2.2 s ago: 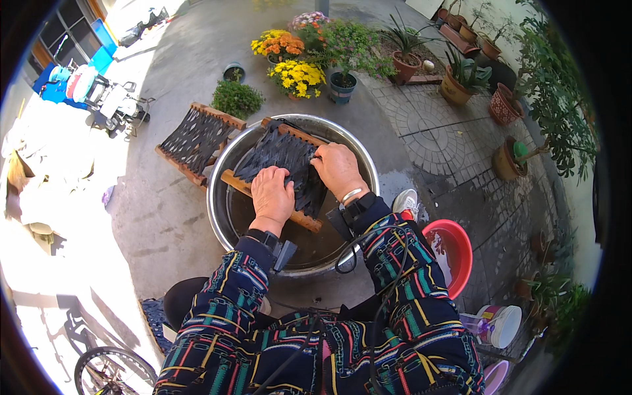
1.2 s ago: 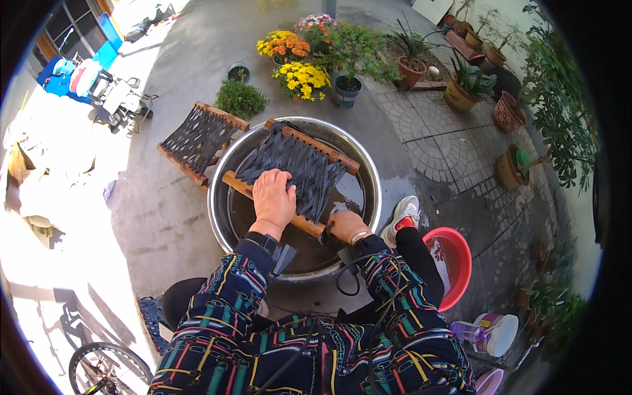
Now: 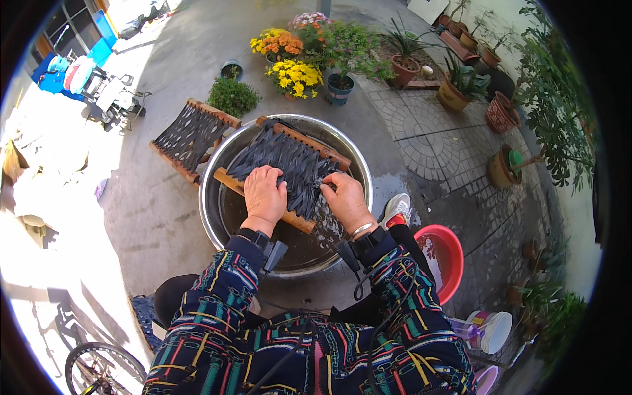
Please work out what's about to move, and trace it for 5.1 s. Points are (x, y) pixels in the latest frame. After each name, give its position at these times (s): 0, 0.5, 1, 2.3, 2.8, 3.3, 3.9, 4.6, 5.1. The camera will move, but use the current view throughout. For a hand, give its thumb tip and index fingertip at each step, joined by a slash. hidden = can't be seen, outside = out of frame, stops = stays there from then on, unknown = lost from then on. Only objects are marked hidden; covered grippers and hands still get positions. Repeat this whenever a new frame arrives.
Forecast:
steel wool scrubber: (324, 185) (342, 192) (322, 179) (307, 208) hidden hidden (308, 210) (317, 206) (324, 204)
right hand: (323, 184)/(327, 179) (335, 194)/(339, 193) (322, 176)/(326, 174) (308, 205)/(310, 203) (309, 197)/(312, 196) (311, 189)/(314, 188) (307, 206)/(311, 202) (323, 221)/(324, 217) (327, 216)/(325, 201)

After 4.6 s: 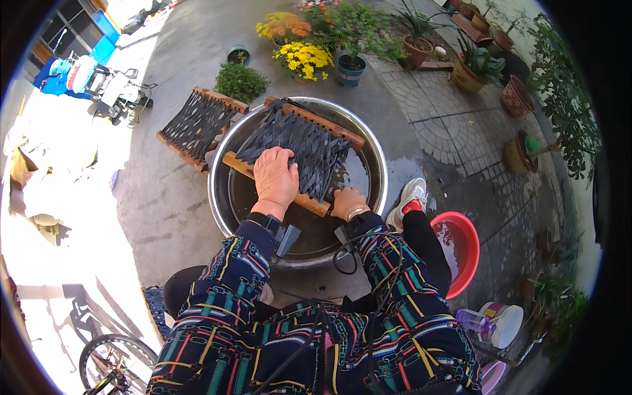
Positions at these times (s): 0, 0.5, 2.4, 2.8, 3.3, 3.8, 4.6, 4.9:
steel wool scrubber: (329, 193) (336, 190) (352, 220) hidden hidden hidden hidden hidden
left hand: (295, 166)/(292, 155) (296, 165)/(293, 154) (297, 162)/(294, 153) (298, 163)/(295, 153) (296, 162)/(293, 152) (296, 163)/(295, 153) (258, 143)/(256, 143) (260, 145)/(257, 145)
right hand: (336, 207)/(338, 202) (339, 203)/(337, 187) (340, 218)/(341, 216) (319, 209)/(321, 211) (314, 205)/(317, 206) (310, 198)/(311, 197) (293, 178)/(292, 172) (304, 162)/(305, 160)

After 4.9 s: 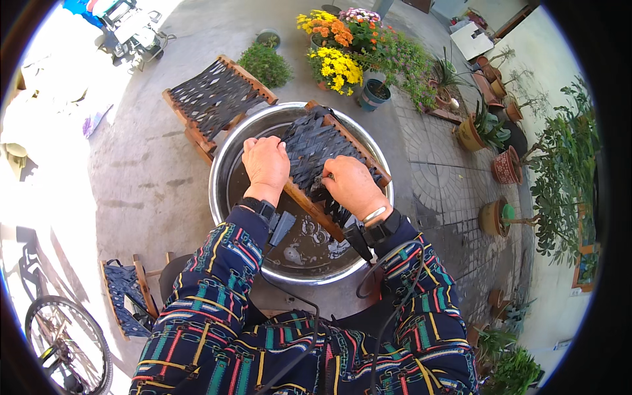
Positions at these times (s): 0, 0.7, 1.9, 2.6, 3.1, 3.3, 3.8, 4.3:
right hand: (327, 180)/(328, 178) (340, 164)/(341, 163) (333, 145)/(337, 144) (343, 148)/(348, 148) (344, 148)/(349, 147) (327, 176)/(329, 174) (326, 161)/(331, 160) (321, 140)/(326, 139)

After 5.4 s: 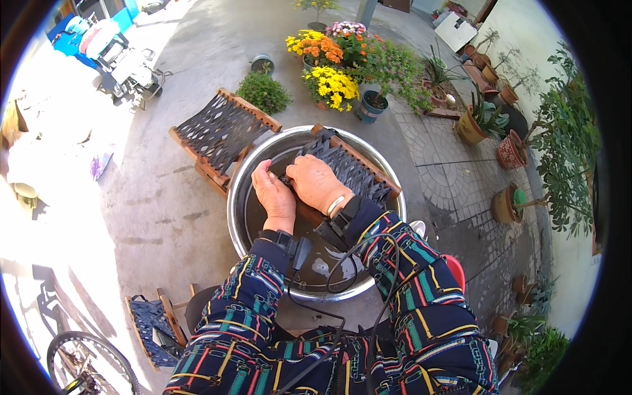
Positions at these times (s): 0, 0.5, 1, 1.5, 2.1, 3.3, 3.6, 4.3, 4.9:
steel wool scrubber: (287, 181) (289, 174) hidden hidden hidden hidden hidden (396, 219) (380, 205)
left hand: (269, 173)/(268, 159) (270, 174)/(269, 159) (273, 175)/(272, 161) (271, 172)/(270, 159) (271, 173)/(271, 161) (272, 173)/(271, 160) (271, 172)/(271, 158) (272, 172)/(272, 160) (271, 177)/(278, 171)
right hand: (295, 181)/(294, 179) (298, 172)/(296, 171) (315, 163)/(316, 163) (327, 165)/(325, 166) (307, 185)/(309, 181) (337, 187)/(338, 185) (339, 197)/(340, 195) (391, 206)/(392, 205) (359, 243)/(355, 238)

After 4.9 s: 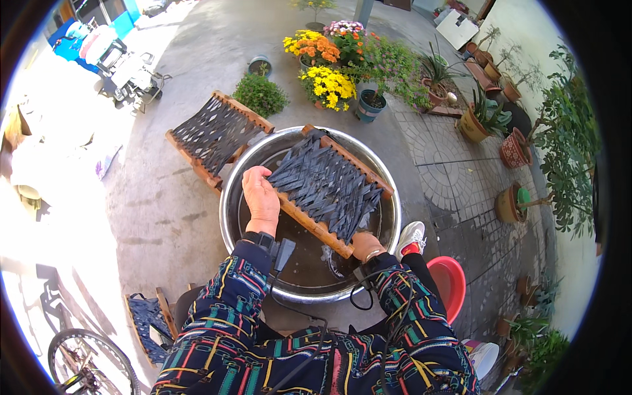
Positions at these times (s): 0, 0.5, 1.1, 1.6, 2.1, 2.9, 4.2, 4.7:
steel wool scrubber: (371, 205) (348, 189) (278, 176) (278, 173) (277, 171) (382, 177) (335, 157) (319, 149)
left hand: (262, 178)/(268, 172) (266, 174)/(268, 164) (267, 174)/(269, 164) (269, 176)/(270, 166) (269, 175)/(268, 165) (269, 177)/(270, 167) (284, 177)/(285, 164) (285, 179)/(287, 164)
right hand: (354, 244)/(350, 239) (354, 202)/(351, 182) (288, 182)/(281, 171) (289, 179)/(280, 173) (288, 170)/(282, 165) (379, 171)/(381, 160) (343, 161)/(334, 146) (333, 153)/(324, 145)

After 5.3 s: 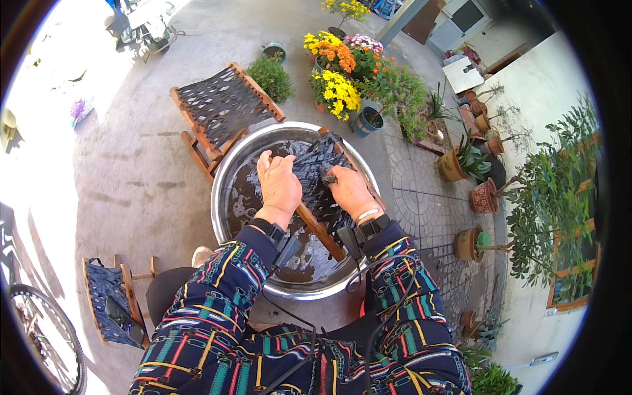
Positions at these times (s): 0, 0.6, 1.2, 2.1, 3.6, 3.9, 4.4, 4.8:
steel wool scrubber: (330, 178) (360, 177) (351, 183) (332, 194) (339, 200) (338, 209) (348, 239) hidden
left hand: (289, 174)/(293, 159) (287, 167)/(293, 157) (285, 164)/(293, 156) (298, 160)/(296, 155) (288, 170)/(293, 158) stops
right hand: (335, 185)/(331, 176) (360, 183)/(363, 171) (323, 245)/(331, 239) (337, 200)/(332, 185) (346, 204)/(344, 195) (343, 214)/(344, 204) (344, 245)/(350, 238) (330, 256)/(331, 249)

